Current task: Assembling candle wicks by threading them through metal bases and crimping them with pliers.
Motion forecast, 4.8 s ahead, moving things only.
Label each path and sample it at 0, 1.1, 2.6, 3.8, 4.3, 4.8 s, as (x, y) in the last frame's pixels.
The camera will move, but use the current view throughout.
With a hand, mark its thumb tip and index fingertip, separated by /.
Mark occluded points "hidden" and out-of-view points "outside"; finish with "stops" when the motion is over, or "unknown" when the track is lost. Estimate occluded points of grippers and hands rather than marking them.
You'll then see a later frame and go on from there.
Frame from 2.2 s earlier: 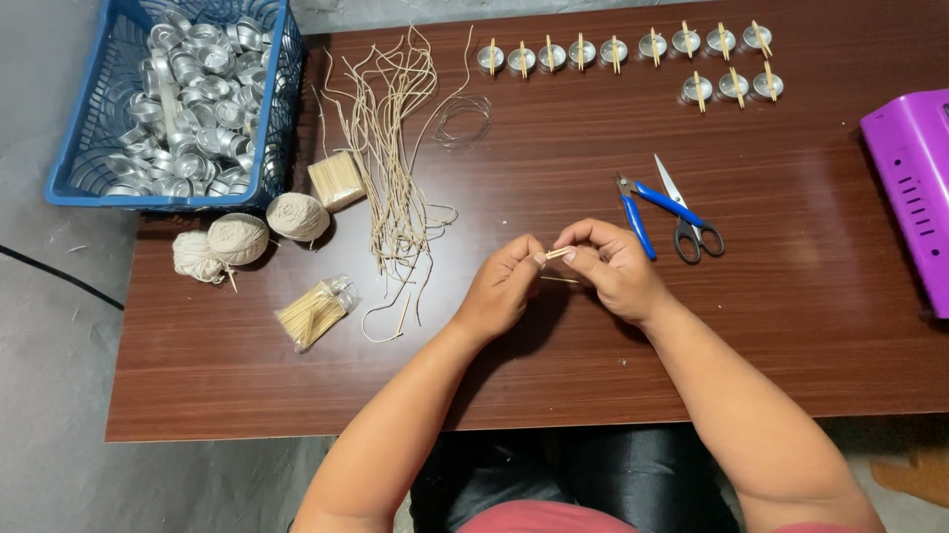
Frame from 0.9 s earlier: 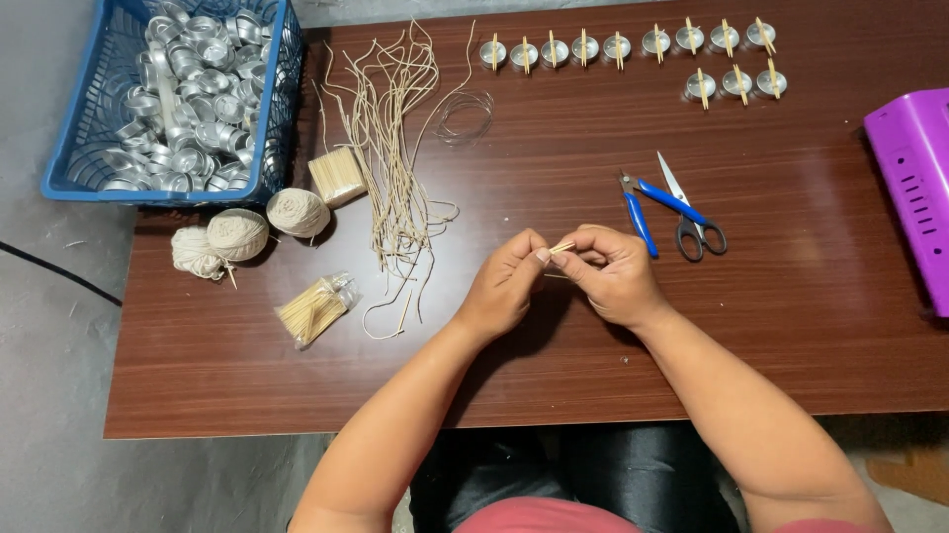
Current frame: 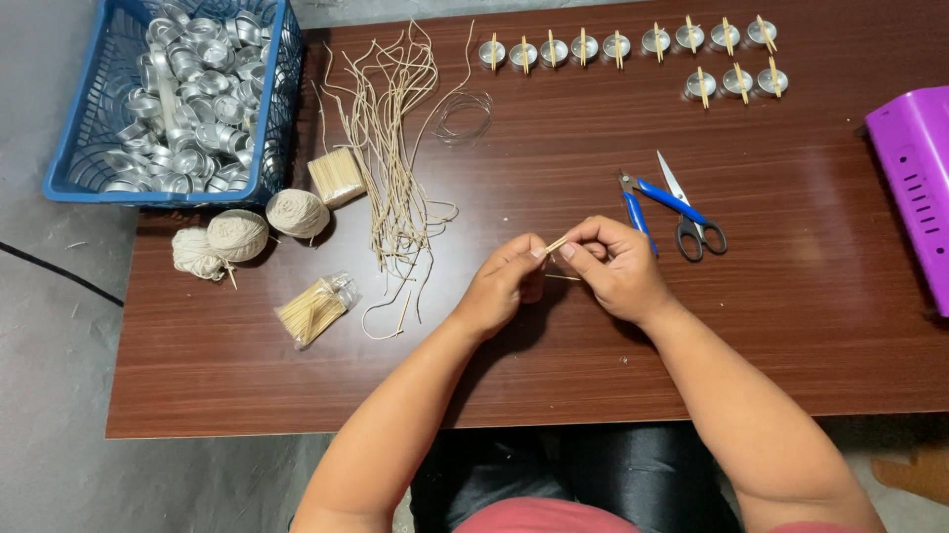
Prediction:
pair of wooden sticks clamping a short wick: (552, 247) (543, 245) (483, 226) (538, 246) (547, 251) (544, 256)
short piece of thin wire: hidden hidden (553, 244) (573, 225) (569, 244) (576, 244)
left hand: (544, 249)/(545, 270) (535, 248)/(534, 258) (548, 247)/(503, 240) (538, 257)/(532, 271) (545, 263)/(535, 270) (541, 271)/(534, 276)
right hand: (562, 247)/(559, 245) (564, 242)/(555, 238) (558, 242)/(559, 243) (590, 218)/(583, 213) (559, 266)/(554, 237) (580, 233)/(566, 232)

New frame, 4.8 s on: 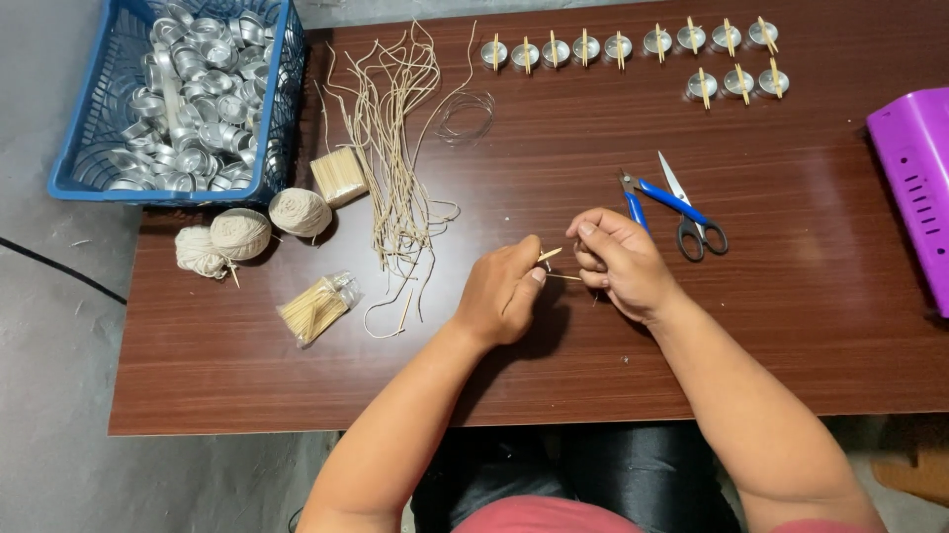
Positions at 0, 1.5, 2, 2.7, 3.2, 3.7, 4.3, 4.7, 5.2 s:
left hand: (542, 271)/(536, 276) (545, 259)/(545, 284) (550, 268)/(536, 282) (553, 256)/(558, 281) (550, 251)/(561, 252) (553, 251)/(558, 260) stops
right hand: (582, 233)/(567, 232) (548, 258)/(542, 249) (551, 254)/(546, 255) (554, 246)/(552, 248) (559, 242)/(553, 245) (560, 248)/(554, 246) (555, 248)/(550, 244) (561, 248)/(556, 249) (584, 233)/(573, 227)

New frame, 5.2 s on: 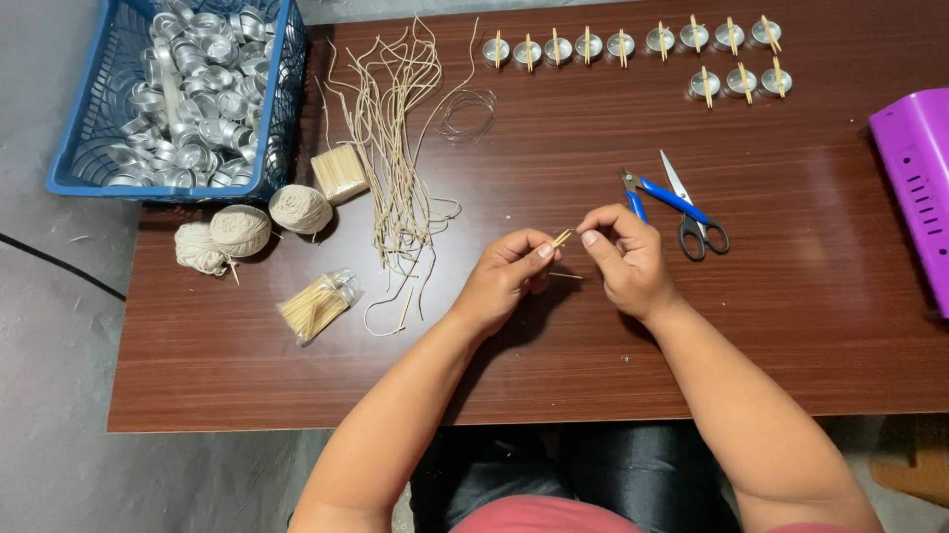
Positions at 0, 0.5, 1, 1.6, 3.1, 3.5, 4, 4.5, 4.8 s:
pair of wooden sticks clamping a short wick: (558, 241) (559, 242) (566, 248) (566, 247) (566, 259) (564, 257) (558, 249) (553, 245) (553, 241)
short piece of thin wire: (575, 232) (574, 234) (572, 236) hidden hidden hidden hidden (559, 254) (559, 251)
left hand: (551, 247)/(556, 254) (550, 247)/(558, 255) (558, 251)/(566, 257) (554, 250)/(562, 261) (560, 262)/(568, 270) (561, 259)/(558, 278) (550, 254)/(545, 265) (549, 252)/(533, 261) (546, 252)/(530, 262)
right hand: (586, 231)/(576, 225) (581, 226)/(566, 202) (583, 226)/(575, 220) (573, 250)/(563, 244) (564, 257)/(561, 257) (562, 258)/(557, 258) (567, 241)/(558, 234) (564, 252)/(562, 253) (568, 247)/(562, 245)

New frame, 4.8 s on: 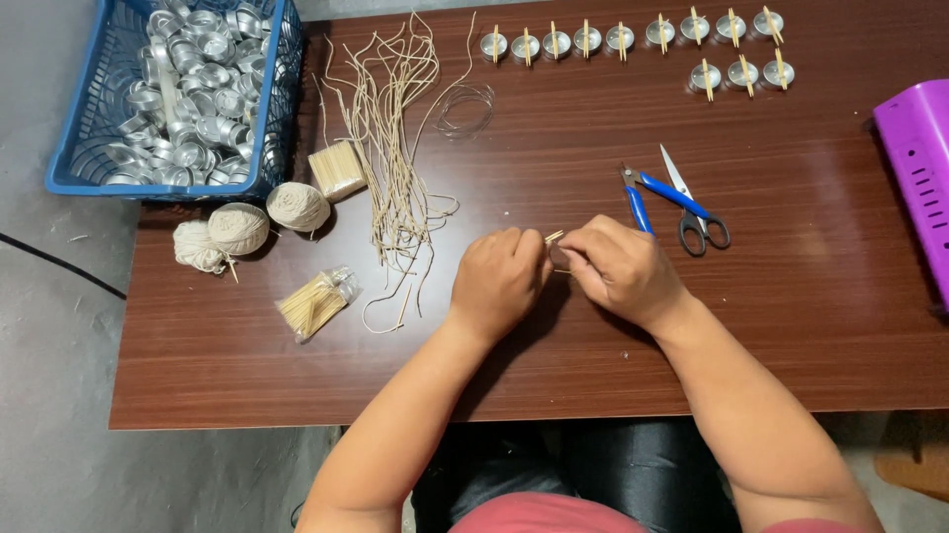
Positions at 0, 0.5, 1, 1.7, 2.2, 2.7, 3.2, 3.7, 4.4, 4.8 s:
pair of wooden sticks clamping a short wick: (552, 238) (569, 266) (549, 243) (569, 270) (550, 247) (550, 246) (571, 270) (555, 251) (545, 243) (545, 232)
left hand: (545, 249)/(529, 259) (562, 273)/(540, 274) (547, 252)/(526, 261) (558, 280)/(540, 279) (542, 258)/(524, 261) (544, 256)/(523, 266) (562, 280)/(542, 278) (548, 263)/(529, 263) (539, 254)/(519, 259) (539, 242)/(534, 252)
right hand: (566, 244)/(561, 243) (570, 249)/(562, 252) (555, 250)/(549, 253) (566, 251)/(561, 257) (560, 252)/(558, 257) (555, 257)/(554, 271) (565, 249)/(560, 257) (562, 254)/(558, 259) (552, 254)/(548, 260) (560, 243)/(554, 243)

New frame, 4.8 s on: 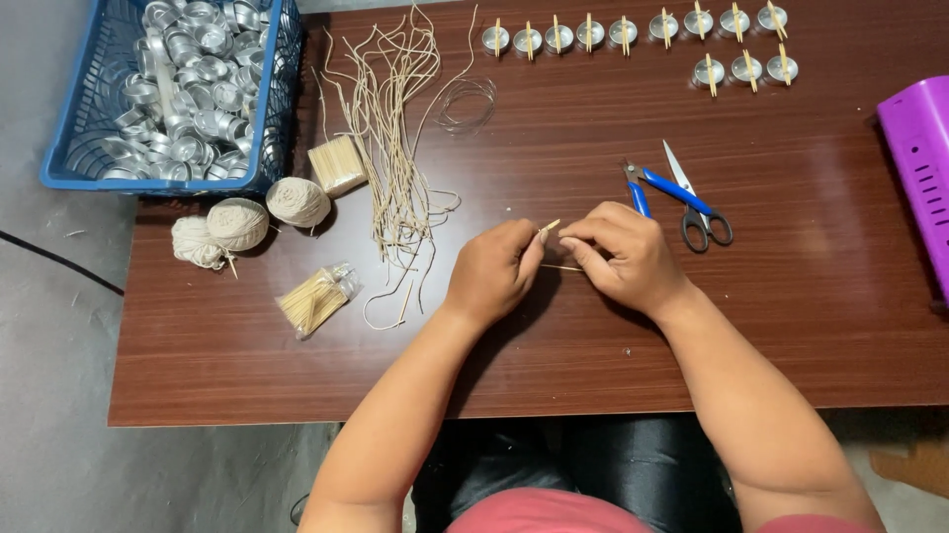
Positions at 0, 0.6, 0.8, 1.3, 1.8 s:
short piece of thin wire: (555, 237) (567, 224) (569, 223) (609, 205) (599, 200)
left hand: (542, 237)/(536, 248) (548, 243)/(559, 247) (552, 241)/(560, 243) (560, 248)/(569, 254) (557, 255)/(564, 256)
right hand: (563, 238)/(557, 239) (576, 219)/(571, 213) (576, 226)/(583, 177) (564, 233)/(560, 243) (562, 237)/(560, 251)

